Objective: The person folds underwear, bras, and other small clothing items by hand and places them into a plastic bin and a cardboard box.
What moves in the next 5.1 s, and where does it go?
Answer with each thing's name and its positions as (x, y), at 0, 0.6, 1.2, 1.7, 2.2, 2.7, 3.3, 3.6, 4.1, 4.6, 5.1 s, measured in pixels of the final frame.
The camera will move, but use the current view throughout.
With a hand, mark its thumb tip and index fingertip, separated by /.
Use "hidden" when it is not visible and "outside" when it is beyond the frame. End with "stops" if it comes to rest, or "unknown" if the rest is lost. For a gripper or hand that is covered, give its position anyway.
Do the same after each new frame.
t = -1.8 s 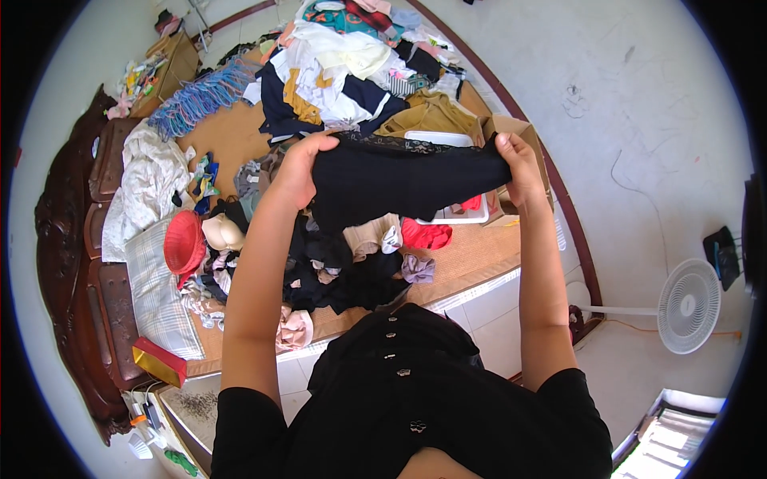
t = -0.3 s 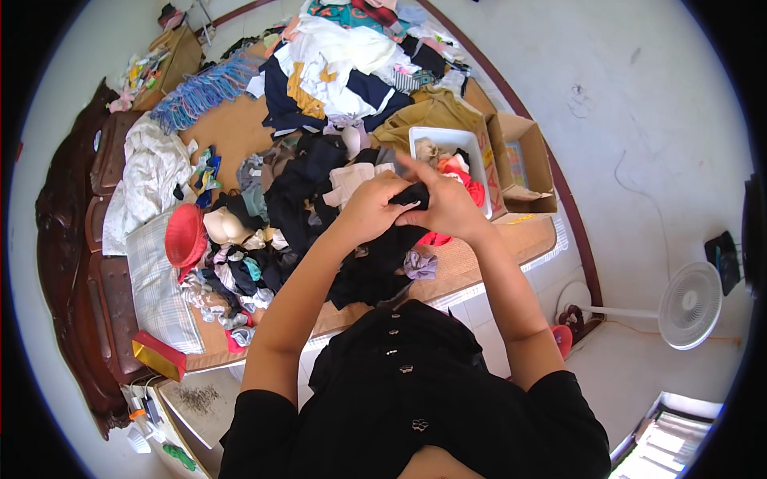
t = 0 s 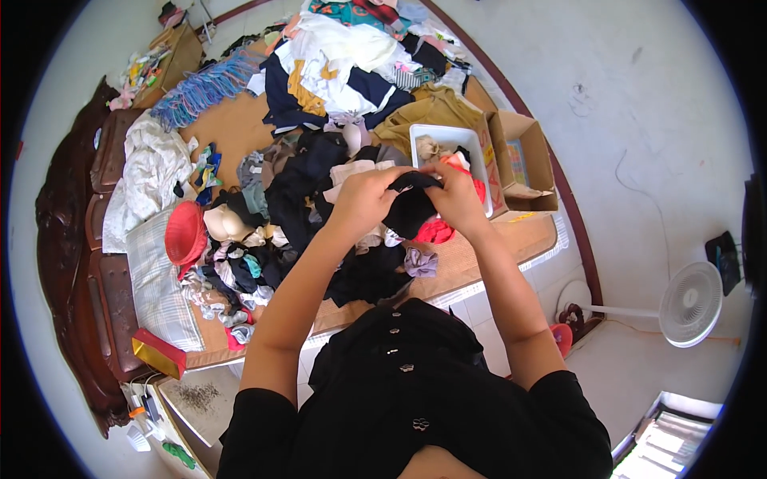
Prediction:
black lace-trimmed underwear: (411, 204) (410, 194) (407, 234) (407, 225) (402, 258) (397, 230) (401, 232) (407, 236) (396, 232) (394, 233) (404, 239)
left hand: (400, 189)/(412, 171) (411, 199)/(412, 186) (414, 234)/(417, 212) (401, 229)/(401, 225) (399, 249)/(421, 266) (402, 243)/(386, 211) (398, 235)/(394, 222) (403, 241)/(399, 228) (384, 239)/(385, 226) (390, 242)/(389, 224) (398, 250)/(393, 223)
right hand: (429, 187)/(424, 173) (431, 215)/(426, 172) (410, 237)/(412, 226) (417, 229)/(408, 241) (418, 260)/(411, 259) (403, 233)/(412, 228) (420, 236)/(424, 235) (427, 237)/(428, 238) (420, 238)/(422, 239) (396, 248)/(404, 237) (423, 233)/(421, 233)

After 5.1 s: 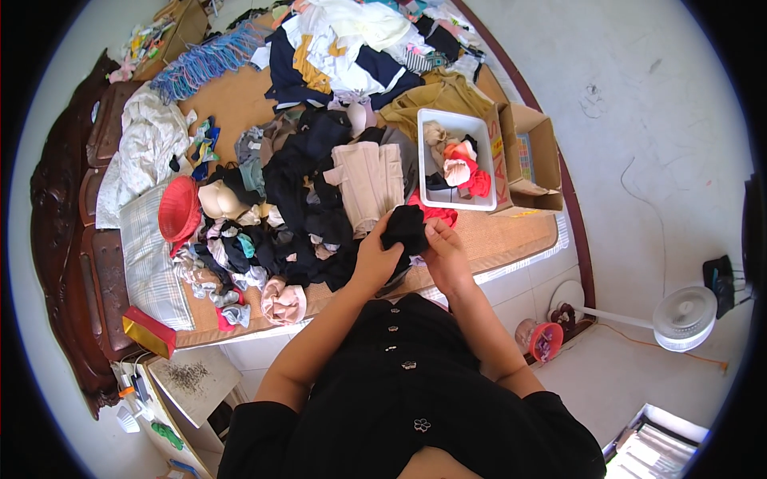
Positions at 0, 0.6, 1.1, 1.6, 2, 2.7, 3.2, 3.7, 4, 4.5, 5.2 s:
black lace-trimmed underwear: (405, 229) (409, 256) (393, 241) (456, 205) (435, 139) stops
black underwear with small tag: hidden (283, 188) (283, 188) (283, 188) (283, 188) (376, 232) (354, 234) (357, 215) (326, 190) (320, 187) (366, 173)
left hand: (399, 241)/(396, 212) (396, 266)/(409, 238) (387, 255)/(393, 232) (366, 271)/(367, 257) (318, 246)/(314, 232) (357, 239)/(356, 214) (325, 199)/(320, 183) (372, 191)/(370, 183) (266, 135)/(265, 137) (317, 133)/(318, 134) (268, 128)/(277, 107)
right hand: (428, 226)/(425, 226) (415, 220)/(409, 227) (408, 240)/(399, 234) (459, 204)/(453, 200) (449, 220)/(441, 221) (375, 238)/(372, 216) (361, 218)/(373, 225) (362, 243)/(368, 235) (388, 246)/(396, 242) (331, 241)/(336, 221) (464, 157)/(469, 147)

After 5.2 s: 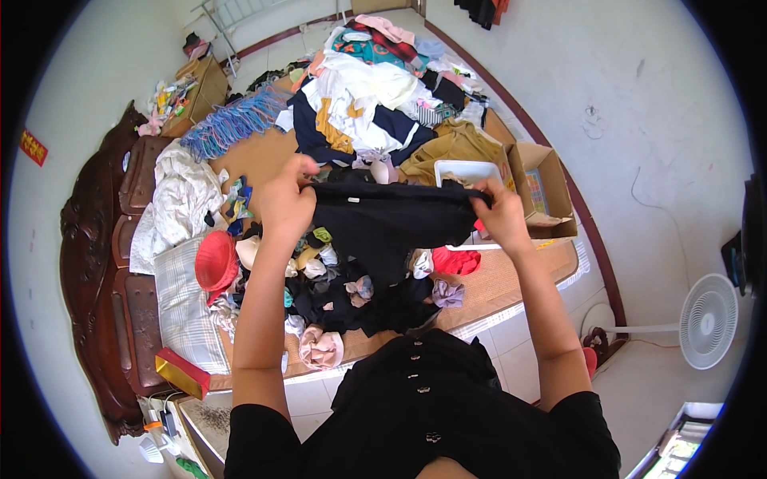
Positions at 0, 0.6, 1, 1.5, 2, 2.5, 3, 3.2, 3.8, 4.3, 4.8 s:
black underwear with small tag: (393, 224) (437, 248) (422, 229) (387, 227) (401, 252) (406, 235) (399, 274) (415, 256) (412, 267) (416, 273) (431, 241)
left hand: (310, 188)/(316, 170) (422, 253)/(415, 221) (366, 210)/(376, 198) (380, 215)/(390, 203) (342, 221)/(348, 208) (335, 222)/(348, 214) (371, 228)/(383, 219) (366, 248)/(387, 234) (362, 252)/(368, 242) (358, 250)/(358, 256) (426, 260)/(421, 236)
right hand: (474, 199)/(477, 191) (444, 206)/(441, 199) (472, 204)/(465, 197) (401, 235)/(398, 200) (453, 232)/(448, 217) (485, 221)/(473, 210) (451, 258)/(455, 248) (467, 234)/(474, 232) (489, 246)/(484, 223) (481, 250)/(487, 250) (421, 242)/(417, 251)

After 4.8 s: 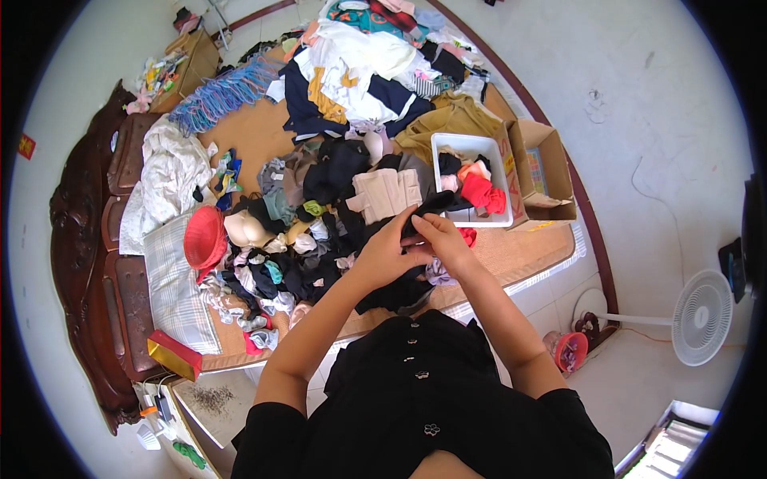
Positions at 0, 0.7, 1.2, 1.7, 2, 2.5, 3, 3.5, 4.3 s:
black underwear with small tag: (425, 218) (426, 237) (412, 232) (403, 252) (432, 253) (409, 238) (412, 265) (413, 238) (414, 243)
left hand: (421, 240)/(416, 213) (418, 252)/(427, 221) (410, 236)/(406, 222) (393, 230)/(394, 229) (424, 255)/(416, 223) (416, 249)/(410, 240) (411, 254)/(438, 282) (421, 249)/(410, 220) (414, 246)/(420, 245)
right hand: (416, 219)/(411, 229) (435, 228)/(422, 209) (431, 253)/(430, 223) (412, 281)/(406, 250) (426, 230)/(426, 231) (424, 254)/(420, 257) (428, 280)/(420, 272) (425, 241)/(429, 244) (435, 245)/(434, 249)

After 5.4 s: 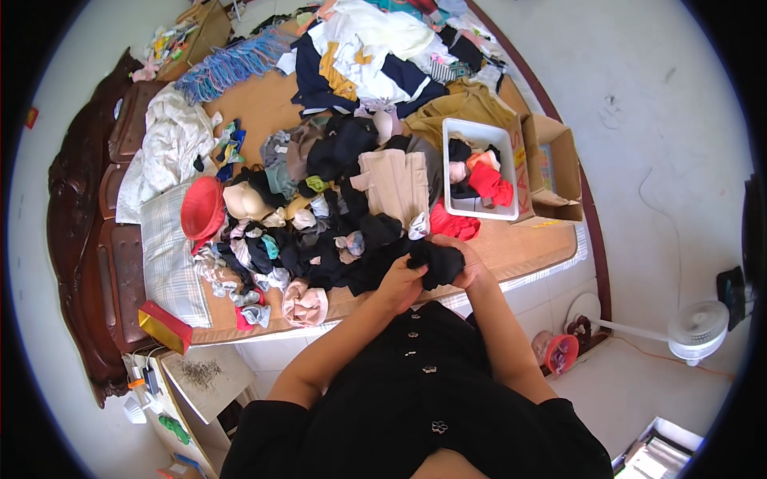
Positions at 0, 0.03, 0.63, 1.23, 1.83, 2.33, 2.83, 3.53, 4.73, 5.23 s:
black underwear with small tag: (436, 261) (434, 262) (430, 257) (489, 168) stops
black satin underwear: (381, 230) (381, 230) (381, 230) (381, 230) (443, 220) (423, 180) (437, 226) (482, 237) (461, 217) (451, 207)
left hand: (426, 265)/(431, 250) (424, 265)/(429, 249) (417, 254)/(429, 247) (398, 244)/(393, 235) (408, 243)/(417, 251) (364, 198)/(381, 182) (363, 195)/(394, 190) (465, 238)/(478, 206) (408, 241)/(403, 239) (378, 207)/(367, 203)
right hand: (440, 237)/(430, 240) (439, 236)/(428, 240) (426, 242)/(413, 241) (496, 209)/(491, 208) (450, 217)/(438, 214) (479, 180)/(457, 168) (517, 196)/(501, 185) (506, 217)/(507, 219) (532, 211)/(532, 209) (525, 214)/(531, 212)

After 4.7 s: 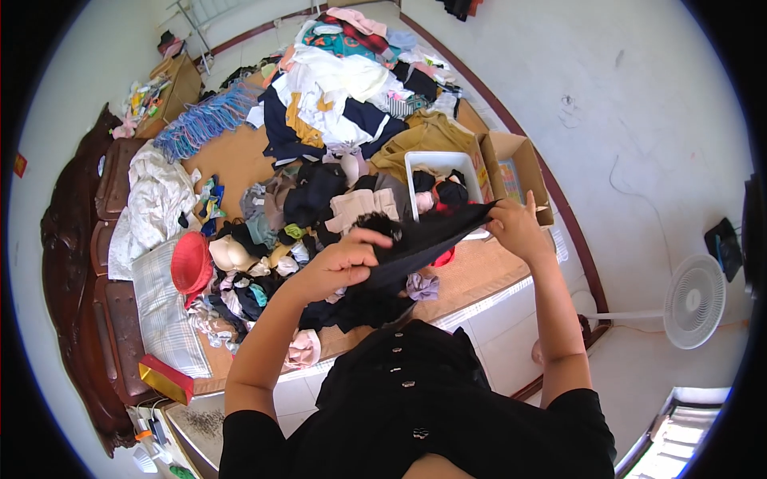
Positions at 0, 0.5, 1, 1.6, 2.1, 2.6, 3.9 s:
black satin underwear: (419, 242) (410, 234) (392, 260) (395, 229) (396, 271) (412, 244) (417, 284)
left hand: (371, 270)/(368, 269) (343, 244)/(333, 242) (338, 249)/(323, 244) (400, 239)/(386, 215) (391, 253)/(404, 233) (399, 263)/(408, 238) (401, 273)/(408, 254)
right hand: (491, 224)/(491, 222) (483, 228)/(490, 225) (481, 235)/(488, 227) (397, 229)/(394, 236) (404, 262)/(401, 238) (420, 236)/(409, 221) (408, 247)/(397, 254)

